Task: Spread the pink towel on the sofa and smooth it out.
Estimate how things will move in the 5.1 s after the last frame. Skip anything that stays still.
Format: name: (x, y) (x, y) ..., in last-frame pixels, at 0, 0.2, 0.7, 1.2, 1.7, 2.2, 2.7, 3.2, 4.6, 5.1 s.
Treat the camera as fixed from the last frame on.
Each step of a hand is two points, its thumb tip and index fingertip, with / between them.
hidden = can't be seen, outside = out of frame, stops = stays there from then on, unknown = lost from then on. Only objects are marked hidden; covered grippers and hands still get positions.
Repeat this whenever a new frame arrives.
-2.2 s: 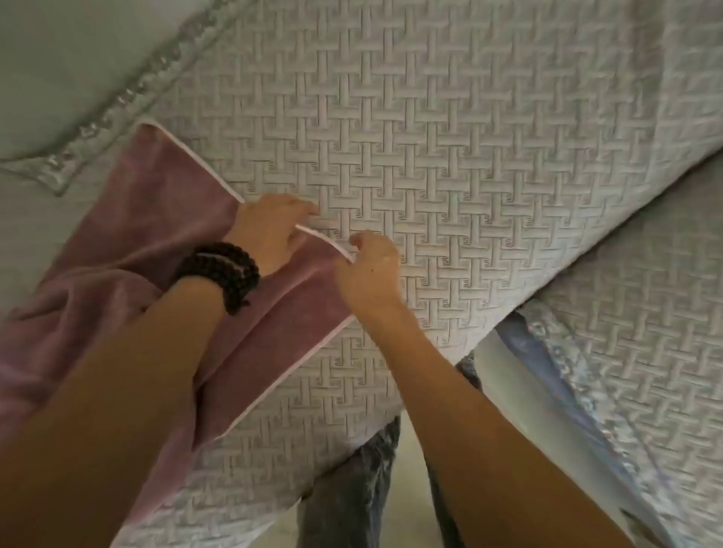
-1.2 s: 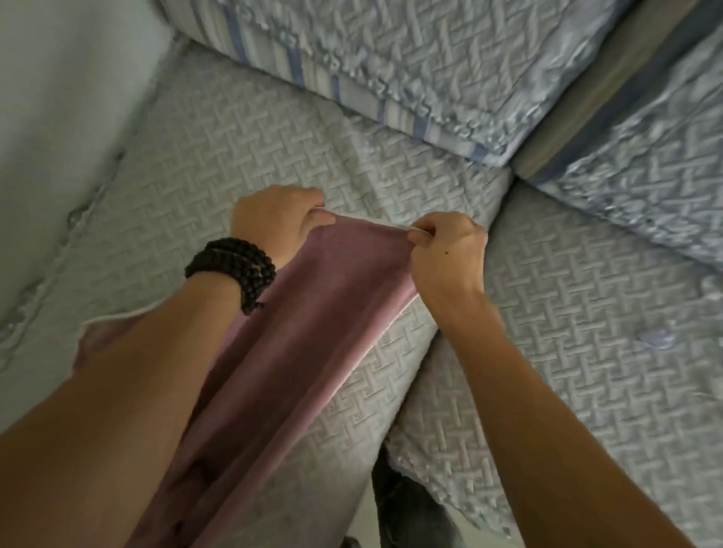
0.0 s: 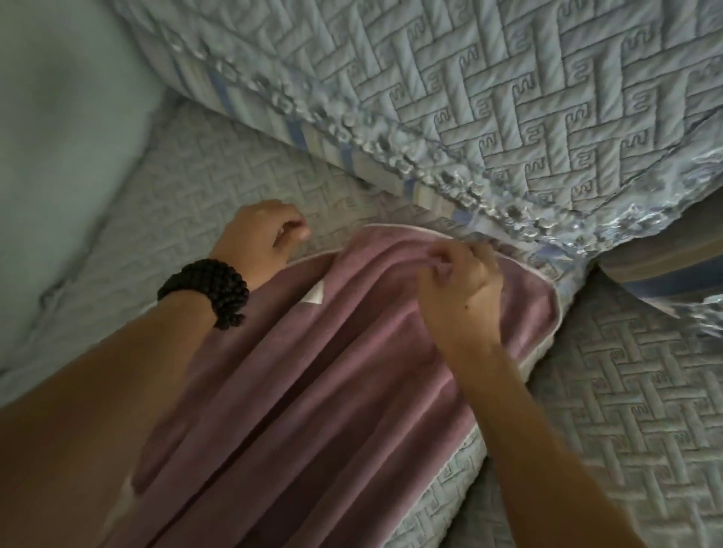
pink towel: (322, 395) (308, 409) (290, 404) (201, 315) (243, 287) (228, 315) (173, 384) (160, 414) outside outside
left hand: (303, 229)/(304, 230) (216, 283)/(215, 267) (158, 305)/(155, 306) (75, 168)/(64, 130) (191, 168)/(173, 134) (94, 228)/(97, 213) (8, 374)/(15, 383) (38, 383)/(23, 358) outside outside
right hand: (442, 273)/(437, 256) (311, 264)/(303, 253) (245, 282)/(240, 283) (194, 195)/(174, 155) (217, 193)/(220, 147) (220, 193)/(230, 151) (49, 317)/(53, 316) (56, 333)/(55, 305) outside outside

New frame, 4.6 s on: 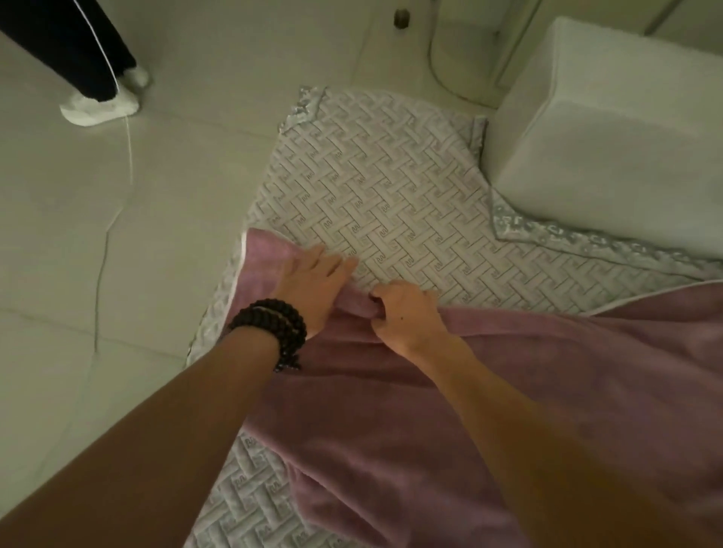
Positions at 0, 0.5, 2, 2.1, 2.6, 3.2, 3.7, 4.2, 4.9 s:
pink towel: (486, 407) (515, 447) (457, 361) (487, 367) (585, 387) (594, 371) (575, 372) (523, 366) (406, 334)
left hand: (322, 301)/(350, 261) (315, 350)/(308, 364) (354, 206)/(343, 179) (400, 202)/(387, 205) (571, 248)/(568, 250) (570, 211)/(560, 218) (571, 268)/(556, 236) (473, 252)/(466, 223) (293, 193)/(285, 185)
right hand: (375, 317)/(372, 303) (370, 369)/(362, 354) (452, 230)/(439, 217) (510, 247)/(494, 241) (646, 283)/(623, 261) (658, 241)/(643, 245) (611, 274)/(620, 253) (504, 260)/(507, 237) (390, 211)/(383, 187)

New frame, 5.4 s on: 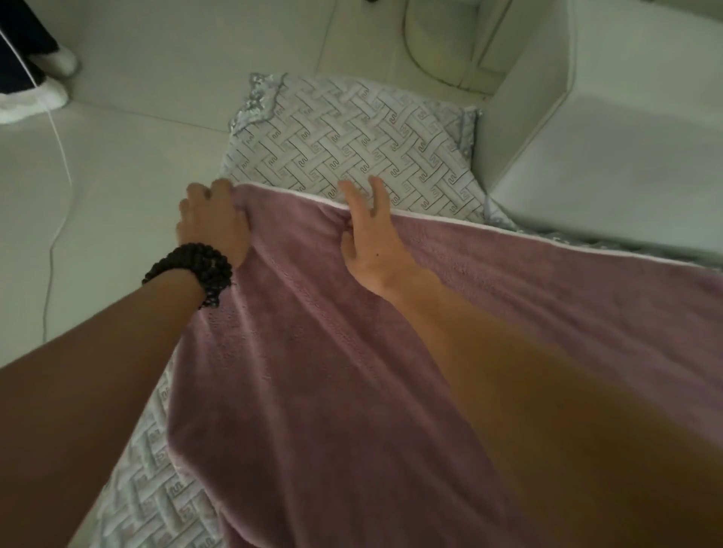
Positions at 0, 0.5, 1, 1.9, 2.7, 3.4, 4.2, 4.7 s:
pink towel: (395, 373) (453, 395) (465, 444) outside outside outside outside outside
left hand: (235, 207)/(225, 197) (320, 279)/(317, 235) (254, 424)/(258, 371) outside outside outside outside outside
right hand: (352, 235)/(336, 186) (337, 286)/(348, 245) (320, 433)/(329, 376) outside outside outside outside outside

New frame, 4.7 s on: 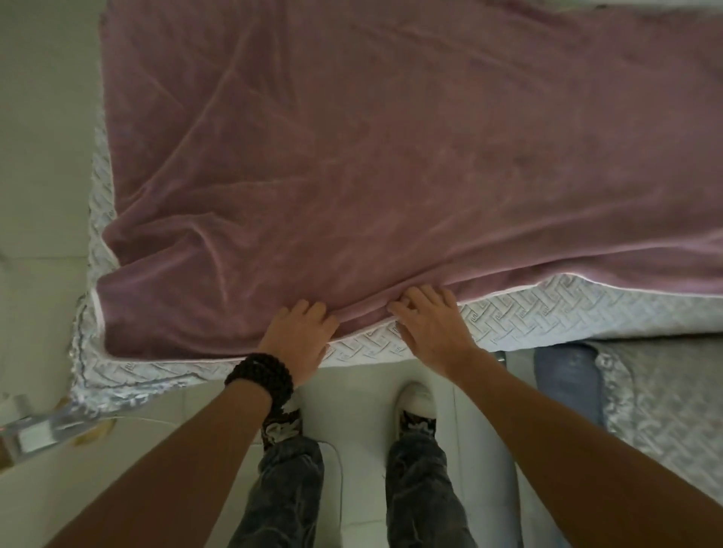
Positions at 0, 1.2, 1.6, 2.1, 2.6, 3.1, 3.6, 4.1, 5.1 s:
pink towel: (407, 164) (317, 174) (382, 167) (483, 160) (531, 172) (617, 167) (638, 175) (668, 183) (691, 263)
left hand: (316, 350)/(324, 331) (115, 406)/(141, 389) (206, 348)/(213, 350) (506, 304)/(493, 291) (527, 336)/(517, 330) (699, 316)/(694, 297) (692, 316)/(696, 315) outside outside
right hand: (405, 327)/(395, 312) (198, 385)/(189, 376) (276, 337)/(266, 331) (564, 312)/(551, 298) (589, 325)/(573, 318) outside outside outside outside

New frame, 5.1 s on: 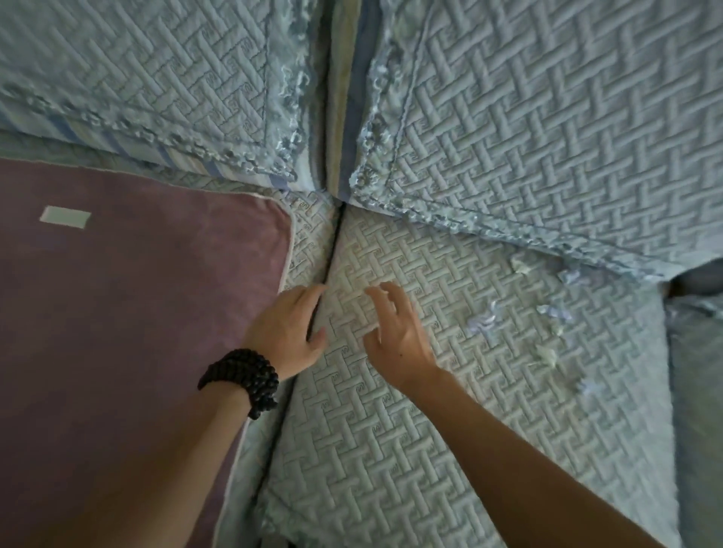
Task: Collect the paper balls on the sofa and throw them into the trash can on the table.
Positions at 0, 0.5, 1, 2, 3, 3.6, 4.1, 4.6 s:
pale yellow paper ball: (521, 266) (521, 266) (521, 266) (525, 288) hidden hidden hidden hidden
pale yellow paper ball: (547, 356) (547, 356) (547, 356) (559, 287) hidden hidden hidden hidden
left hand: (327, 324)/(322, 286) (491, 384)/(496, 329) (497, 334)/(507, 317) (533, 309)/(528, 300) (619, 373)/(594, 381) outside outside outside
right hand: (382, 331)/(369, 294) (568, 443)/(588, 401) (536, 376)/(566, 351) (569, 290)/(566, 269) (677, 449)/(670, 418) outside outside outside

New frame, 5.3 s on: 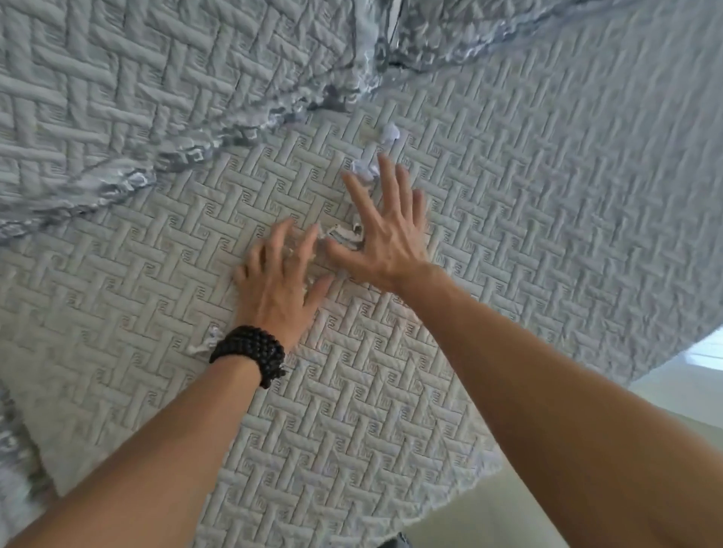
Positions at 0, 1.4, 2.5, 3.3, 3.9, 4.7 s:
purple paper ball: (364, 169) (373, 139) hidden outside hidden hidden
left hand: (331, 277)/(309, 230) (318, 156)/(304, 200) unknown
right hand: (321, 236)/(344, 167) (376, 145)/(380, 123) unknown

